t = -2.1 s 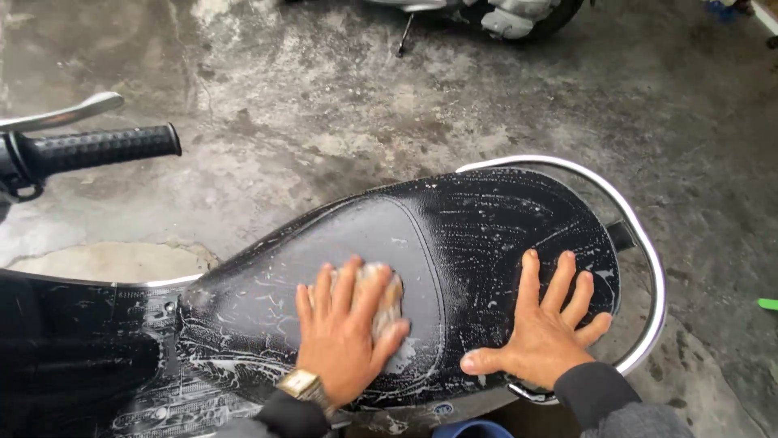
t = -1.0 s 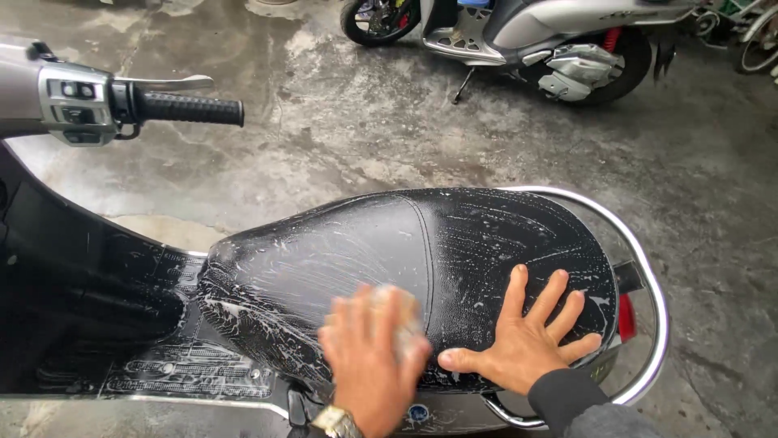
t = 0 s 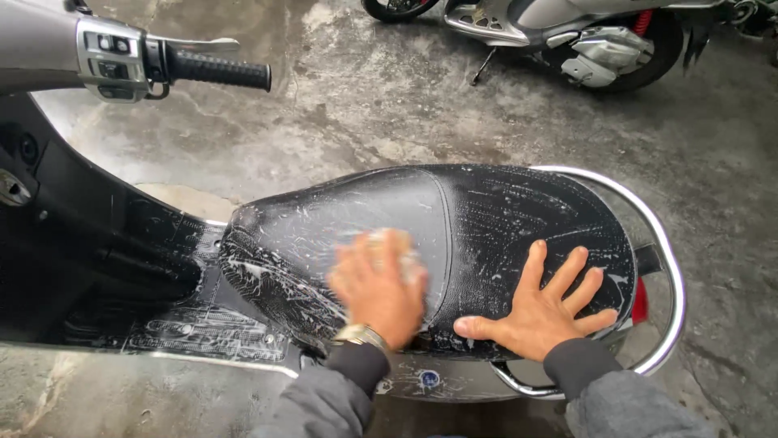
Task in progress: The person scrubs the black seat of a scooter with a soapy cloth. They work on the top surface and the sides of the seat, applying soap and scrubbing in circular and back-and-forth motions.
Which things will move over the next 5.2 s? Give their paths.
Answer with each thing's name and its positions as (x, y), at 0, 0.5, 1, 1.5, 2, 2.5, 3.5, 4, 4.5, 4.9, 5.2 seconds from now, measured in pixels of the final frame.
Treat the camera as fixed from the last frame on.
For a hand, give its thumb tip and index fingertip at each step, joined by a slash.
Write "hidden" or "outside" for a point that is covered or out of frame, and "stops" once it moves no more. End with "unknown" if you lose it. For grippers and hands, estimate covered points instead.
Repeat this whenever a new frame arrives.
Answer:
soapy beige cloth: (384, 258) (490, 276) (488, 271) (524, 265) (548, 266) (505, 292) (542, 215) (523, 197) (539, 172) (497, 159) (561, 168)
left hand: (405, 265)/(380, 233) (495, 284)/(472, 233) (416, 273)/(390, 239) (419, 270)/(371, 235) (422, 263)/(373, 231) (423, 261)/(374, 229) (436, 243)/(383, 215) (447, 213)/(393, 178) (446, 212)/(393, 177) (451, 217)/(397, 178) (458, 217)/(405, 175)
right hand: (451, 325)/(543, 244) (481, 331)/(538, 254) (457, 303)/(476, 260) (500, 282)/(515, 250) (515, 289)/(535, 254) (496, 312)/(518, 277) (528, 231)/(539, 203) (505, 209)/(525, 186) (506, 176)/(524, 170) (479, 170)/(490, 156) (533, 174)/(547, 160)

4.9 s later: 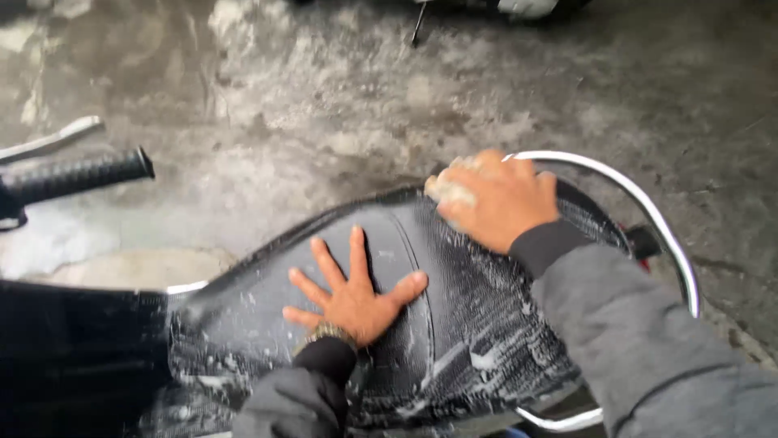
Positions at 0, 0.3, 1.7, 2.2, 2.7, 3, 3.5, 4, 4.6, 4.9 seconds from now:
soapy beige cloth: (459, 186) (536, 178) (386, 221) (319, 239) (288, 245) (290, 248) (214, 284) (183, 344) (291, 363) (351, 353)
left hand: (424, 278)/(351, 236) (432, 277)/(359, 232) (423, 288)/(339, 235) (371, 258)/(333, 226) (319, 234)/(292, 228) (318, 239)/(298, 231) (234, 281)/(211, 277) (206, 329)/(172, 333) (320, 359)/(275, 341) (369, 361)/(341, 322)
right hand: (443, 208)/(451, 182) (506, 196)/(517, 169) (380, 242)/(381, 213) (381, 284)/(420, 193) (374, 311)/(413, 193) (372, 312)/(412, 195) (370, 312)/(411, 193) (370, 312)/(411, 196) (373, 314)/(415, 198) (420, 392)/(423, 285)

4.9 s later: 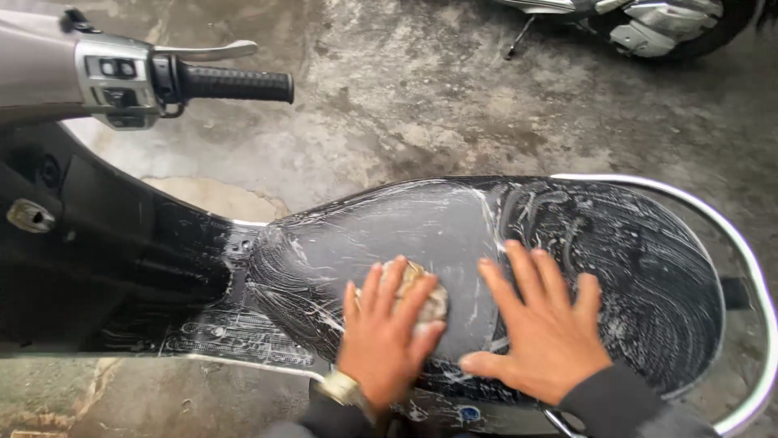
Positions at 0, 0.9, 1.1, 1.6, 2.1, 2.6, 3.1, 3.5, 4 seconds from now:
soapy beige cloth: (411, 296) (364, 324) (376, 334) (322, 328) (253, 287) (284, 238) (336, 257) (419, 302) (456, 281)
left hand: (425, 309)/(409, 266) (404, 325)/(361, 310) (404, 329)/(358, 314) (333, 319)/(290, 318) (265, 276)/(230, 274) (299, 234)/(277, 205) (345, 263)/(318, 227) (431, 313)/(411, 271) (506, 314)/(487, 263)
right hand: (463, 352)/(494, 255) (492, 406)/(555, 280) (499, 412)/(553, 278) (476, 415)/(504, 283) (411, 409)/(387, 275) (411, 399)/(383, 265) (416, 387)/(390, 266) (466, 397)/(509, 268) (506, 405)/(568, 282)

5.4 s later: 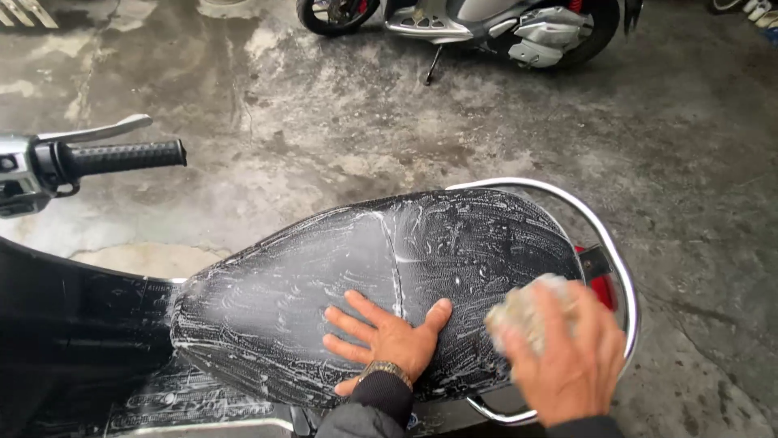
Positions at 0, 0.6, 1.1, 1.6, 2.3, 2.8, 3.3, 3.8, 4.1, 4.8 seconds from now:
soapy beige cloth: (531, 316) (551, 279) (549, 257) (522, 233) (503, 277) (531, 280) (546, 276) (538, 220) (529, 245) (538, 259)
left hand: (450, 297)/(346, 297) (454, 300)/(347, 284) (458, 307)/(347, 281) (448, 292)/(342, 271) (435, 296)/(351, 274) unknown
right hand: (510, 323)/(539, 284) (525, 292)/(553, 259) (514, 290)/(526, 252) (485, 244)/(502, 209) (494, 281)/(512, 247) (508, 292)/(527, 261) (511, 289)/(530, 259) (526, 218)/(543, 193) (522, 248)/(539, 222) (519, 269)/(535, 245)

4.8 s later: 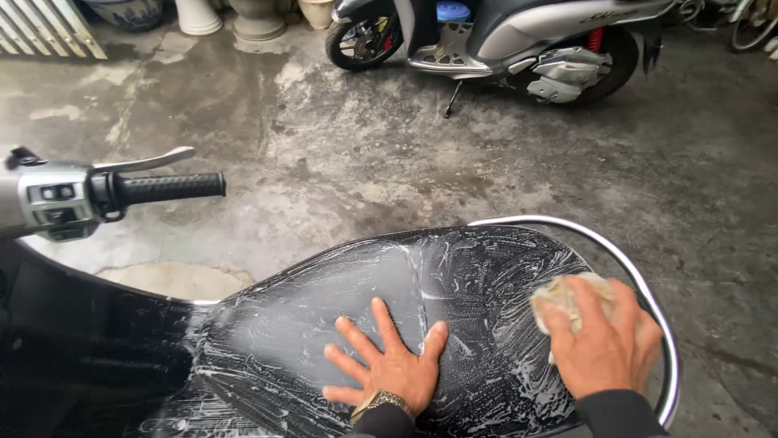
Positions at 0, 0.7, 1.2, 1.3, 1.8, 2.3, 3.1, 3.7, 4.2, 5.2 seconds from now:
soapy beige cloth: (571, 304) (548, 350) (461, 295) (517, 284) (526, 286) (510, 249) (378, 271) (363, 319) (307, 324) (264, 339)
left hand: (446, 326)/(378, 305) (335, 347)/(300, 311) (329, 350)/(302, 313) (329, 349)/(302, 314) (349, 344)/(305, 311) (361, 361)/(334, 302) (351, 365)/(320, 303) (299, 364)/(293, 323) (323, 341)/(301, 305) (287, 335)/(237, 326)
right hand: (551, 314)/(567, 289) (506, 359)/(510, 333) (443, 321)/(437, 298) (480, 298)/(487, 277) (485, 295)/(500, 277) (481, 249)/(495, 236) (360, 288)/(370, 271) (340, 350)/(340, 323) (329, 394)/(338, 302) (337, 420)/(361, 294)

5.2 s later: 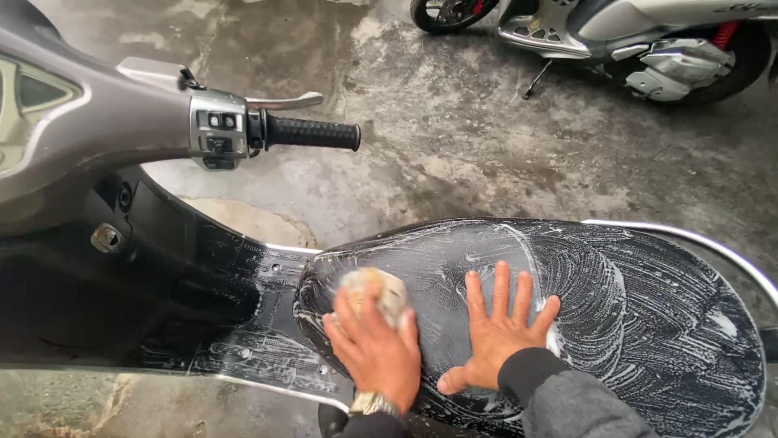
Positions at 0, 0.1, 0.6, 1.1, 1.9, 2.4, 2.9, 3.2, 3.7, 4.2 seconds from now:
soapy beige cloth: (371, 299) (362, 292) (331, 323) (357, 279) (464, 335) (595, 394) (728, 379) (758, 345) (677, 351) (719, 334)
left hand: (392, 299)/(348, 282) (388, 305)/(347, 279) (371, 326)/(321, 335) (378, 292)/(348, 258) (439, 394)/(420, 307) (513, 389)/(473, 328) (570, 341)/(481, 297) (582, 350)/(483, 298) (583, 352)/(485, 298) (574, 346)/(491, 293)
right hand: (442, 394)/(474, 274) (440, 394)/(474, 274) (446, 400)/(472, 278) (446, 399)/(472, 274) (447, 406)/(438, 331) (587, 412)/(615, 375) (674, 381)/(703, 357) (722, 345)/(731, 322) (656, 367)/(665, 334) (660, 339)/(682, 319)

